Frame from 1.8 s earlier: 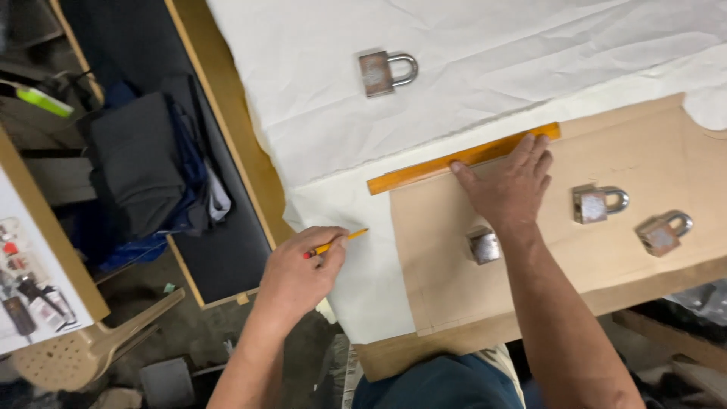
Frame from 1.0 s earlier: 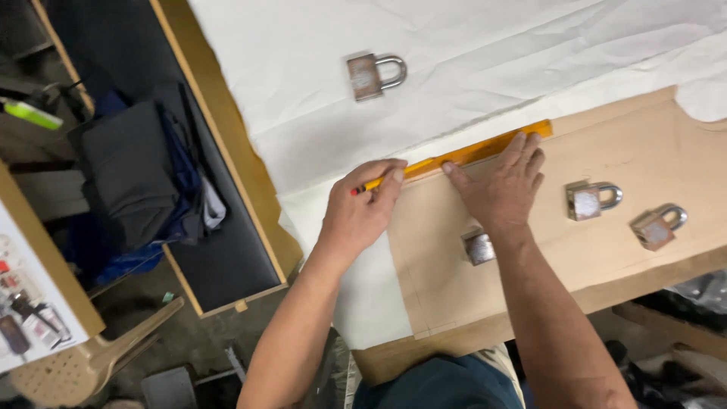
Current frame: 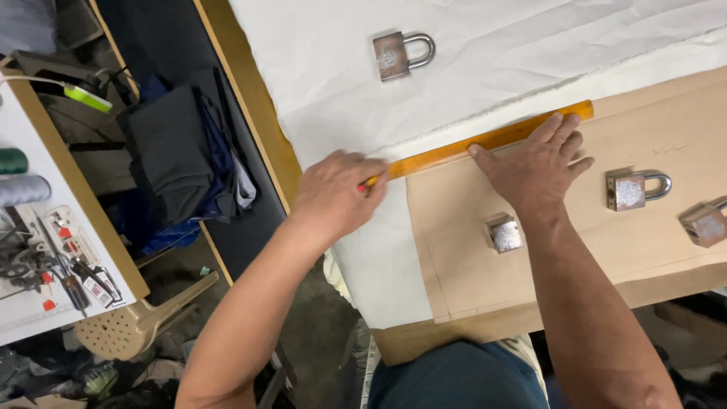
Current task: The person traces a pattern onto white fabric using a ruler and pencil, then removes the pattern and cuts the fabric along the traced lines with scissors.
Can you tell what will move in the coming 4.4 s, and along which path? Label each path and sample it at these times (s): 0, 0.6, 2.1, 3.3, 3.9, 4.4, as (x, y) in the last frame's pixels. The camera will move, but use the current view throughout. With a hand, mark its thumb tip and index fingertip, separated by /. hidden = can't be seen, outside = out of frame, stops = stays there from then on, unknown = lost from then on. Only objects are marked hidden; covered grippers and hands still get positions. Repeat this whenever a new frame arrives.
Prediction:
short orange ruler: (488, 141) (464, 185) (433, 233) stops
yellow pencil with red eraser: (377, 180) (341, 290) (382, 307) (392, 319) (402, 262) (405, 261)
left hand: (384, 176)/(378, 186) (339, 290)/(353, 280) (371, 307)/(385, 299) (389, 311)/(402, 311) (406, 261)/(409, 275) (407, 257)/(410, 279)
right hand: (466, 149)/(558, 121) (451, 206)/(501, 131) (442, 282)/(425, 212) (444, 280)/(427, 211) (445, 276)/(428, 210) (447, 275)/(426, 209)

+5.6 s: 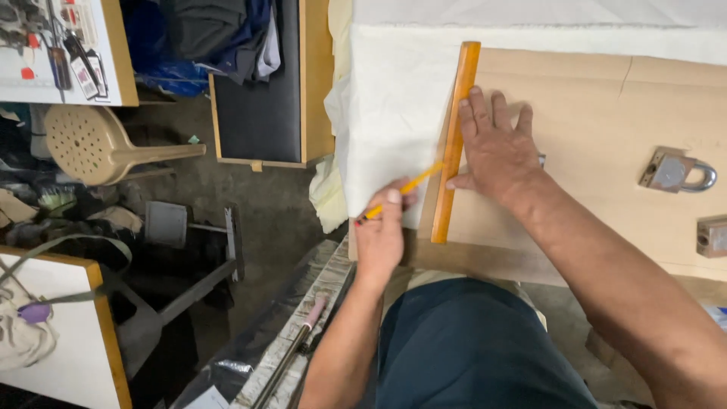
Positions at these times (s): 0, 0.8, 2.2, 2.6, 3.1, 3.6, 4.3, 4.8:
short orange ruler: (454, 142) (458, 142) (584, 150) (584, 150) (584, 150) (602, 150) stops
yellow pencil with red eraser: (400, 192) (397, 305) (493, 203) (479, 194) (481, 191) (390, 136) (452, 80) (519, 39)
brown paper pattern: (602, 165) (602, 165) (602, 165) (602, 165) (602, 165) (602, 165) (725, 180) (717, 187)
padlock body without shackle: (540, 161) (540, 161) (540, 161) (541, 165) (660, 150) outside stops
left hand: (391, 192)/(404, 181) (411, 295)/(411, 294) (498, 210)/(497, 193) (486, 197)/(483, 178) (489, 194)/(479, 177) (366, 130)/(392, 130) (458, 64)/(482, 81) (534, 13)/(548, 39)
right hand: (451, 184)/(465, 108) (451, 189)/(468, 103) (587, 178)/(609, 146) (531, 176)/(535, 143) outside (609, 169)/(645, 95) (615, 166)/(648, 87) (613, 166)/(646, 87)

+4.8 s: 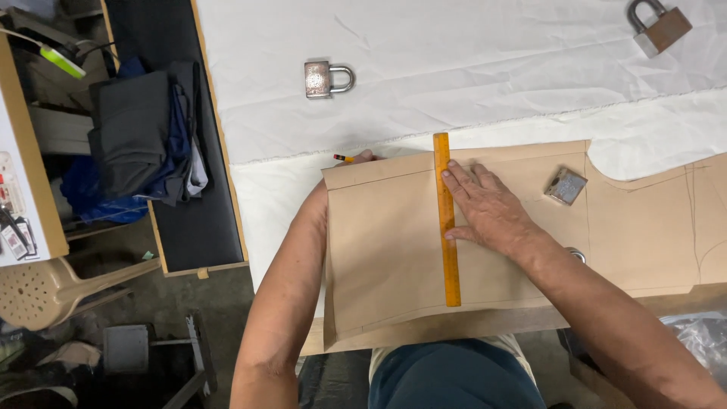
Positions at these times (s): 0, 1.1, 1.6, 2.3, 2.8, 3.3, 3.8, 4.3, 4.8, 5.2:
short orange ruler: (446, 219) (446, 218) (447, 220) (447, 217) (436, 215) (670, 155) outside outside stops
yellow pencil with red eraser: (350, 159) (382, 147) (393, 140) (389, 244) (393, 250) (453, 252) (636, 138) (700, 88) stops
brown paper pattern: (534, 233) (539, 236) (543, 235) (505, 228) (505, 228) (505, 228) (505, 228) (526, 228) (497, 242) (467, 242)
rusty silver padlock: (556, 266) (556, 266) (556, 266) (556, 266) (556, 266) (556, 266) (556, 266) (556, 266) (556, 263) (536, 277)
left hand: (352, 143)/(373, 154) (395, 137)/(408, 153) (400, 130)/(404, 141) (394, 267)/(404, 240) (407, 272)/(411, 251) (465, 299)/(487, 253) (643, 187)/(709, 153) (603, 203)/(600, 169) (588, 285)/(597, 261) (582, 293)/(571, 279)
right hand: (447, 237)/(448, 176) (448, 235)/(447, 176) (448, 235)/(446, 176) (455, 221)/(453, 211) (433, 233)/(438, 205) (698, 180)/(676, 154) outside outside outside (665, 318)/(663, 322)

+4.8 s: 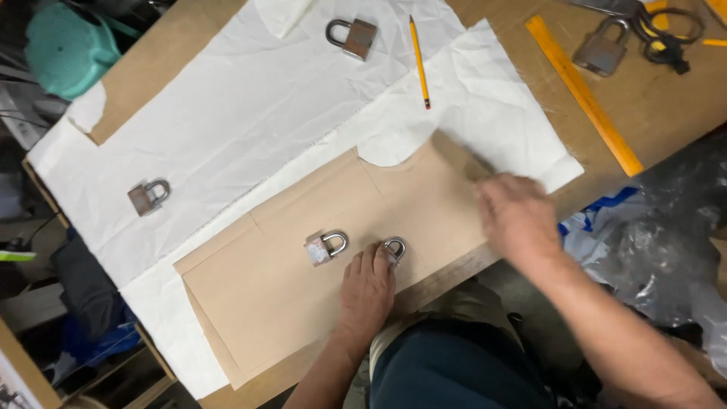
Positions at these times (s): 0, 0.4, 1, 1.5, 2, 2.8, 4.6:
brown paper pattern: (341, 256) (325, 265) (300, 264) (311, 270) (320, 269) (300, 269) hidden
rusty silver padlock: (325, 247) (325, 247) (325, 247) (325, 247) (320, 246) (450, 194) (273, 295)
rusty silver padlock: (387, 253) (378, 273) (435, 197) (452, 197) stops
left hand: (392, 269)/(384, 247) (387, 279)/(373, 272) (437, 218)/(435, 203) (438, 212)/(428, 197) (314, 261)/(312, 239) (445, 215)/(446, 191) (264, 316)/(243, 312)
right hand: (477, 200)/(482, 199) (415, 283)/(412, 288) (353, 321)/(341, 317) (349, 329)/(331, 311) (371, 337)/(371, 334) (359, 295)/(352, 291) unknown

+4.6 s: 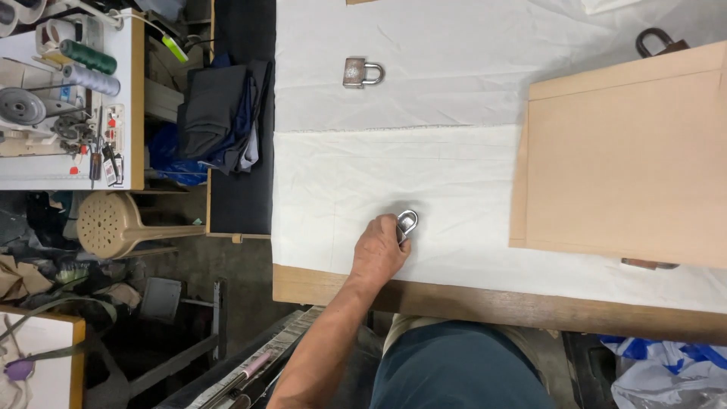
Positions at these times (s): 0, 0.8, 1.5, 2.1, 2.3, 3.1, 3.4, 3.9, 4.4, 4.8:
brown paper pattern: hidden (626, 176) (668, 186) (701, 184) outside outside outside outside stops
rusty silver padlock: (401, 227) (466, 234) stops
left hand: (403, 240)/(393, 223) (474, 253)/(463, 230) (508, 198)/(510, 201) (518, 201)/(506, 198) (522, 227)/(520, 218) (543, 326)/(536, 327) (537, 320)/(530, 321) (537, 318)/(526, 319) (543, 319)/(530, 324) (549, 320)/(537, 327)

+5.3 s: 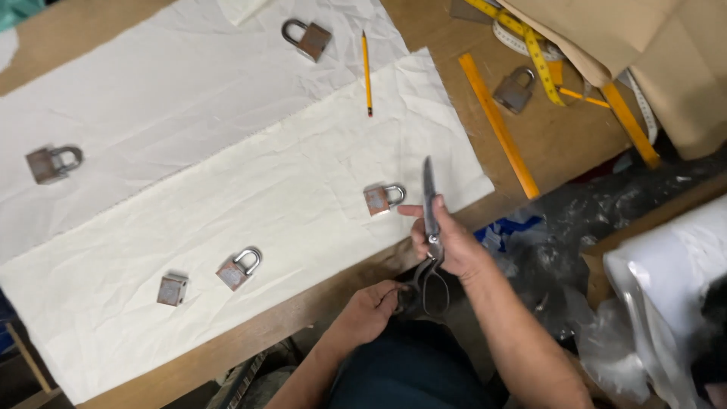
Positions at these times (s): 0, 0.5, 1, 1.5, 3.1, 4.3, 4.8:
black-handled tailor's scissors: (432, 239) (423, 278) (433, 292) (265, 350) (226, 347) (290, 286) (450, 279)
left hand: (396, 292)/(411, 291) (429, 325)/(420, 326) (442, 334)/(428, 329) (317, 365)/(309, 375) unknown
right hand: (438, 198)/(398, 214) (460, 180)/(454, 185) (468, 166)/(464, 141) (405, 254)/(401, 245) (259, 342)/(263, 333) (289, 298)/(303, 292) (470, 216)/(456, 205)

